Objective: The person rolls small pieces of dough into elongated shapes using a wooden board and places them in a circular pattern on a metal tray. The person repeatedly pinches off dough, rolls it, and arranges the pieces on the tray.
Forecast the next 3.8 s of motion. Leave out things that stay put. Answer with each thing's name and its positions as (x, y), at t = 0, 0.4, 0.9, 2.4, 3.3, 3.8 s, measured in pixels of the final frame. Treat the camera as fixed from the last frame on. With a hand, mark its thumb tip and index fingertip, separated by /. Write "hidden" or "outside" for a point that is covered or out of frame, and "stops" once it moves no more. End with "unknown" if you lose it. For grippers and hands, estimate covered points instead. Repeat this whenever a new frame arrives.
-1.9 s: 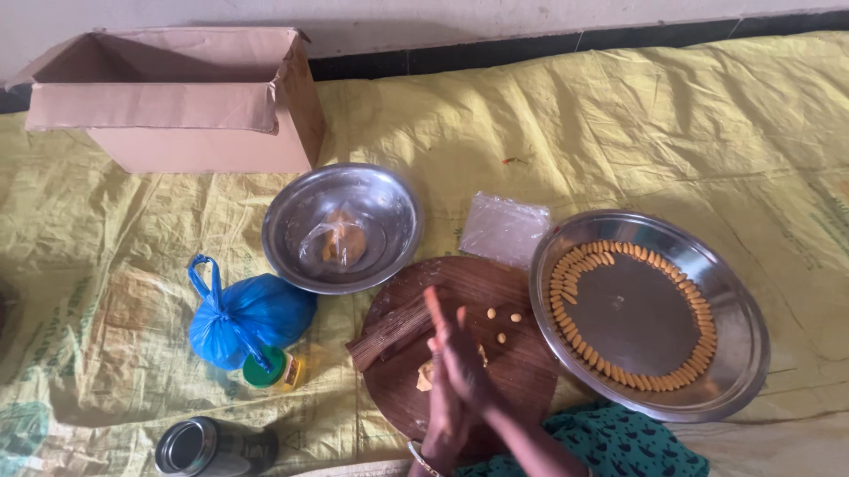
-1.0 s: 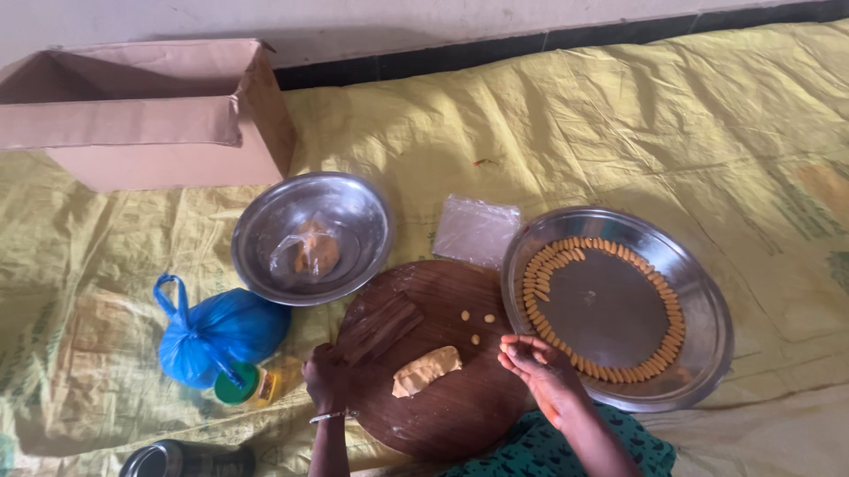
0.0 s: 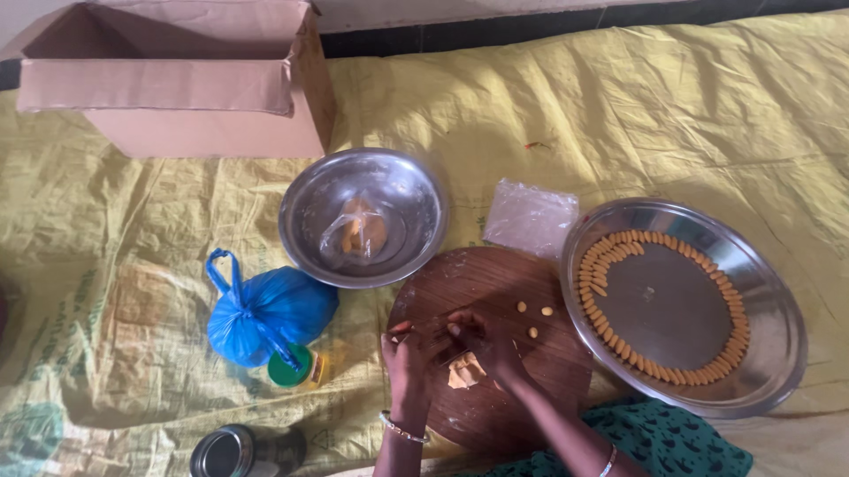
small yellow dough piece: (493, 338) (442, 333) (437, 324) (457, 315) (459, 318) (511, 295)
right hand: (453, 329)/(447, 324) (441, 337)/(440, 329) (435, 332)/(439, 330) (455, 323)/(458, 320) (464, 316)/(463, 320) (524, 314)/(516, 292)

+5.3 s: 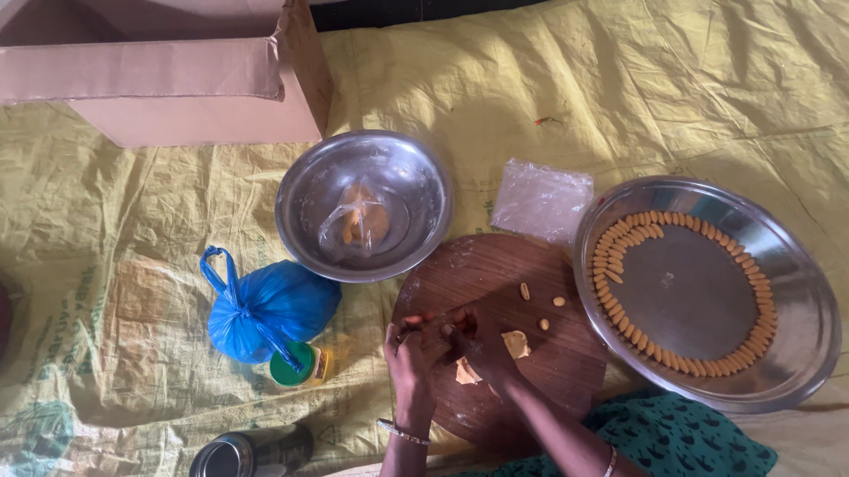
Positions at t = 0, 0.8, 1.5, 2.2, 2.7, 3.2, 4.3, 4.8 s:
small yellow dough piece: (447, 329) (461, 323) (466, 319) (535, 311) stops
small yellow dough piece: (558, 301) (558, 301) (558, 301) (513, 316) (475, 328) (440, 336) (461, 324) (465, 322)
right hand: (446, 327)/(451, 323) (460, 317)/(465, 315) (468, 314)/(467, 313) (553, 304)/(543, 287) (479, 323)/(474, 321) (440, 333)/(443, 324) (461, 319)/(460, 313) (467, 315)/(466, 316)

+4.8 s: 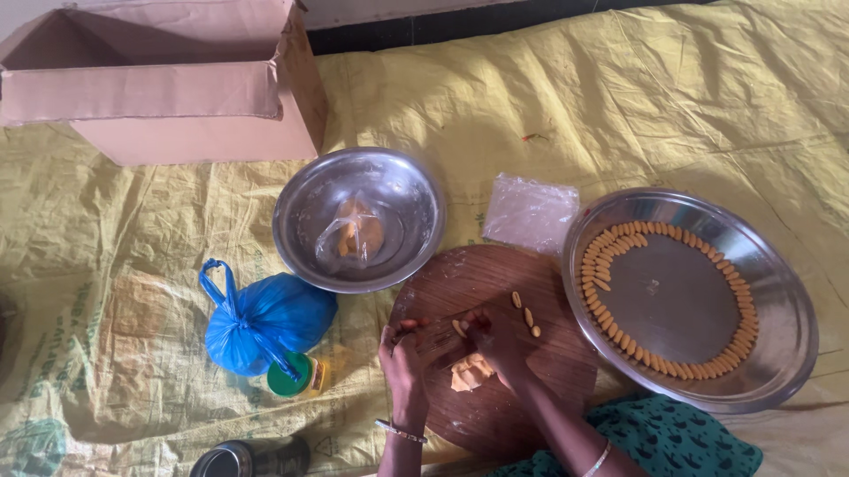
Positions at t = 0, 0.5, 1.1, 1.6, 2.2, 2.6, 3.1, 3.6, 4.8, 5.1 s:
small yellow dough piece: (459, 327) (519, 341) stops
small yellow dough piece: (536, 331) (502, 331) (462, 331) (433, 338) (443, 335) (451, 329) (454, 327) (461, 318) (628, 299) (622, 290)
left hand: (414, 336)/(415, 325) (415, 335)/(413, 322) (406, 332)/(413, 319) (410, 336)/(413, 321) (412, 338)/(415, 326) (413, 335)/(416, 325) (412, 339)/(413, 325) (405, 336)/(404, 324) (595, 407)/(601, 381) (587, 405)/(586, 383)
right hand: (462, 322)/(461, 324) (518, 304)/(519, 301) (492, 325)/(474, 323) (432, 337)/(436, 332) (444, 326)/(447, 322) (454, 323)/(455, 315) (458, 318)/(458, 319) (459, 316)/(460, 308) (628, 289)/(629, 282) (626, 284)/(627, 275)

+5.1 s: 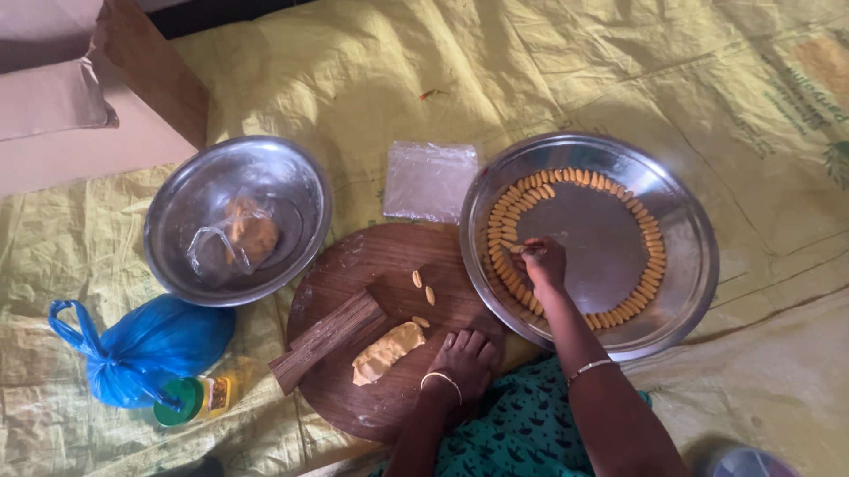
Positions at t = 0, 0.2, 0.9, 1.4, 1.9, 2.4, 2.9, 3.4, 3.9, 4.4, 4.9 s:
small yellow dough piece: (417, 278) (417, 278) (417, 278) (417, 278) (417, 278) (417, 278) (417, 278) (417, 278) (417, 278) (417, 278) (442, 255)
small yellow dough piece: (430, 295) (430, 295) (430, 295) (430, 295) (430, 295) (428, 294) (443, 272) (515, 258) (515, 254) (509, 258) (509, 258)
right hand: (519, 243)/(521, 233) (518, 238)/(520, 229) (510, 243)/(510, 236) (512, 249)/(512, 235) (509, 253)/(510, 232) (415, 299)/(427, 275) (440, 276)/(442, 270) (512, 252)/(512, 246) (514, 253)/(510, 244) (452, 255)/(449, 252) (435, 255)/(427, 241)

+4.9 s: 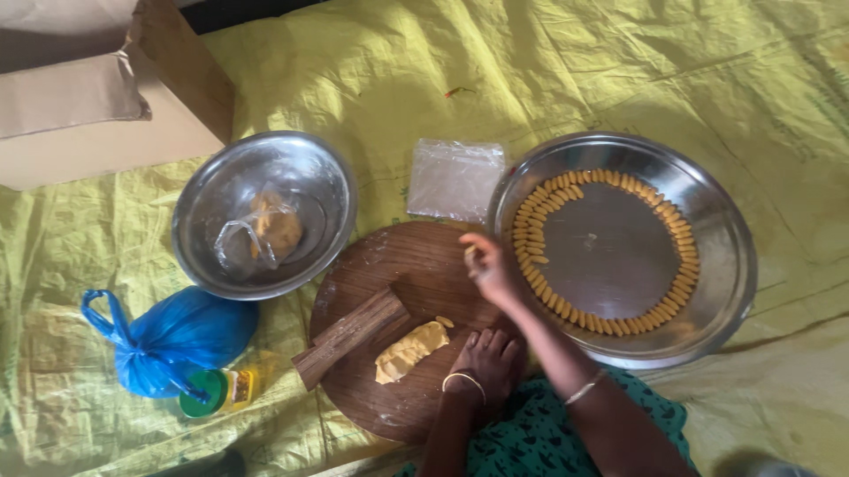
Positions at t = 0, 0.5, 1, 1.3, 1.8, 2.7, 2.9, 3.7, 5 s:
small yellow dough piece: (470, 254) (549, 267) (552, 265) (548, 265) (542, 265) (542, 265) (542, 265) (542, 265) hidden
small yellow dough piece: (444, 321) (444, 321) (444, 321) (444, 321) (443, 320) (551, 274) (551, 274) (548, 273) hidden
right hand: (464, 254)/(456, 239) (550, 263)/(549, 254) (549, 267)/(549, 252) (536, 258)/(528, 248) (450, 326)/(442, 305) (552, 271)/(547, 266) (555, 272)/(547, 265) (577, 300)/(577, 297) (533, 338)/(546, 323)

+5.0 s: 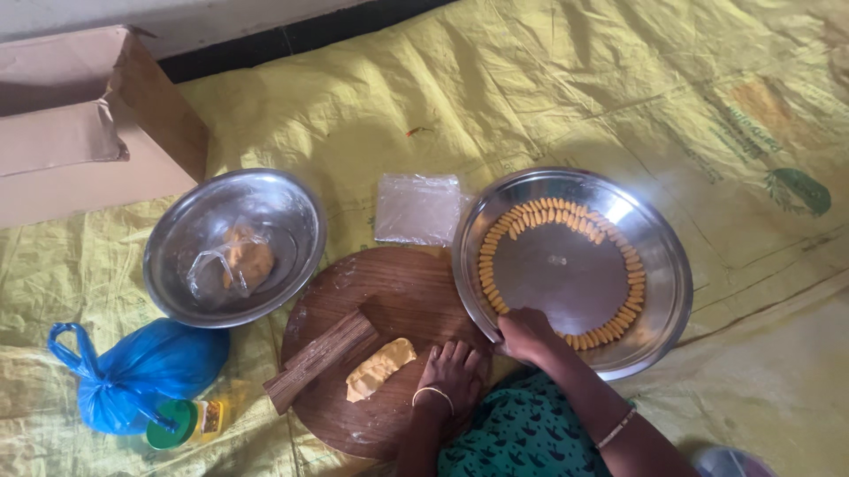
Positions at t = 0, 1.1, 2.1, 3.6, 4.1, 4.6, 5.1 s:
oblong lump of yellow dough: (381, 370) (385, 364) (380, 352) (398, 354) (402, 352) (398, 351) (404, 345)
left hand: (477, 383)/(474, 355) (359, 395)/(349, 376) (374, 372)/(374, 332) (409, 354)/(399, 327) (403, 348)/(405, 325) (399, 348)/(400, 321) (405, 354)/(396, 323)
right hand: (495, 349)/(506, 334) (438, 349)/(422, 336) (408, 356)/(370, 317) (419, 348)/(406, 325) (415, 345)/(396, 309) (423, 345)/(408, 316) (405, 344)/(405, 319)

